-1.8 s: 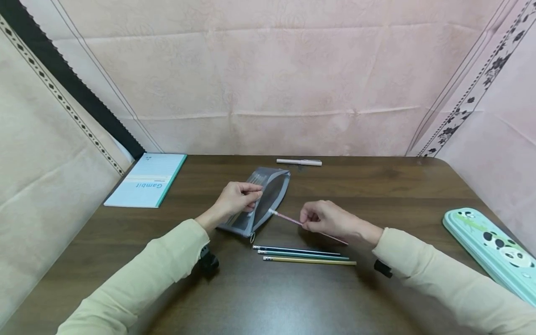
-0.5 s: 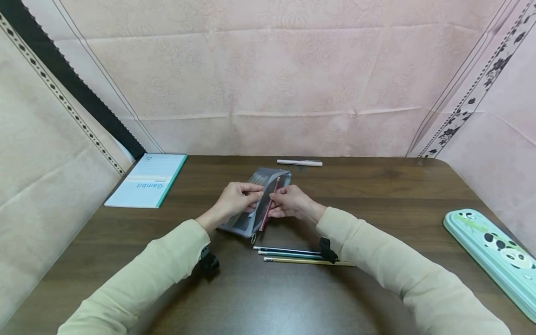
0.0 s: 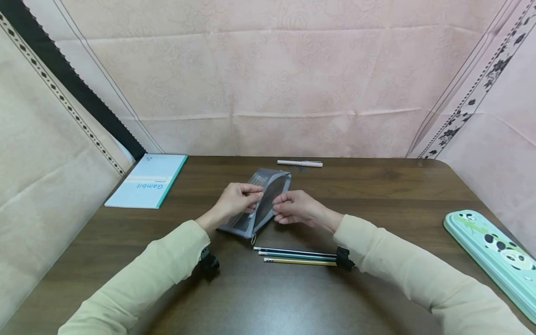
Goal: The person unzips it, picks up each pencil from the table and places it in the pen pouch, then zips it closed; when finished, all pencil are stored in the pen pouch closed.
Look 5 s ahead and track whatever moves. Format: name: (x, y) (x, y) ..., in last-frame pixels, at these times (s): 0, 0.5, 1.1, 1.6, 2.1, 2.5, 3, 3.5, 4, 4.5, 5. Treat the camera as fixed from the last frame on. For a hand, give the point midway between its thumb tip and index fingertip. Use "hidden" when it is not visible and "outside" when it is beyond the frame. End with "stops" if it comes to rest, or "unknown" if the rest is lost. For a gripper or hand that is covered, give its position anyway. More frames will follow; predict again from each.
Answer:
dark blue pencil: (296, 251) (296, 251) (296, 251) (297, 251) (297, 249) (297, 249) (305, 216) (286, 212) (268, 207) hidden hidden
right hand: (273, 207) (298, 245) (299, 253) (300, 254) (300, 252) (301, 250) (306, 221) (282, 210) (265, 202) (267, 201) (296, 230)

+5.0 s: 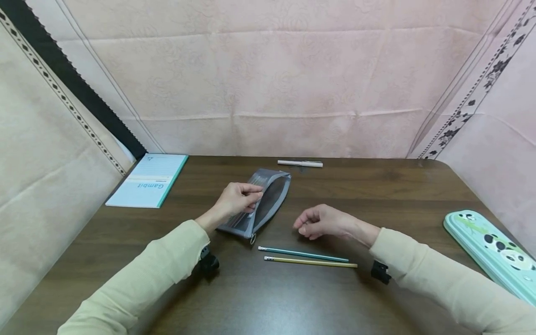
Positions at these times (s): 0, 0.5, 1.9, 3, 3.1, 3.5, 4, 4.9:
teal pencil: (303, 254) (303, 254) (301, 252) (289, 214) (284, 212) (271, 205) hidden hidden
right hand: (296, 230) (300, 250) (304, 251) (285, 212) (282, 209) (270, 201) (272, 202) (302, 252)

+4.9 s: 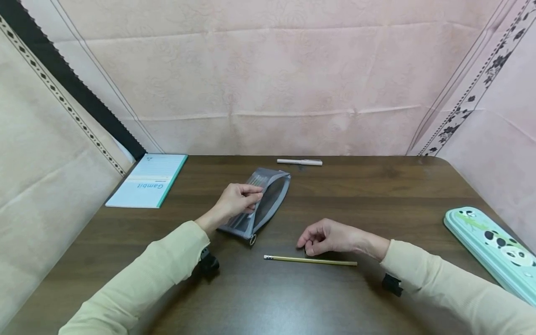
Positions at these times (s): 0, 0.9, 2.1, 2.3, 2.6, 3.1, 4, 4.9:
gray mesh pen pouch: (260, 202) (261, 202) (259, 202) (259, 203) (258, 202) (259, 202) (267, 211) (297, 202)
yellow pencil: (310, 261) (309, 260) (278, 211) (273, 206) (265, 205) (265, 193) hidden hidden
left hand: (261, 194) (261, 195) (261, 194) (261, 194) (261, 194) (258, 192) (259, 217) (255, 211)
right hand: (301, 251) (302, 261) (274, 203) (270, 198) (266, 196) (288, 185) (301, 189) (337, 202)

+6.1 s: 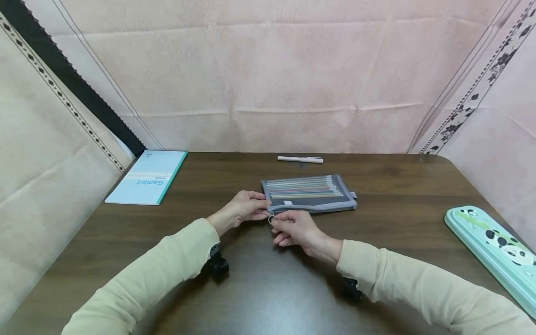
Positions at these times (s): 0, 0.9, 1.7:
left hand: (267, 200) (259, 200) (253, 199)
right hand: (271, 223) (316, 211) (347, 219)

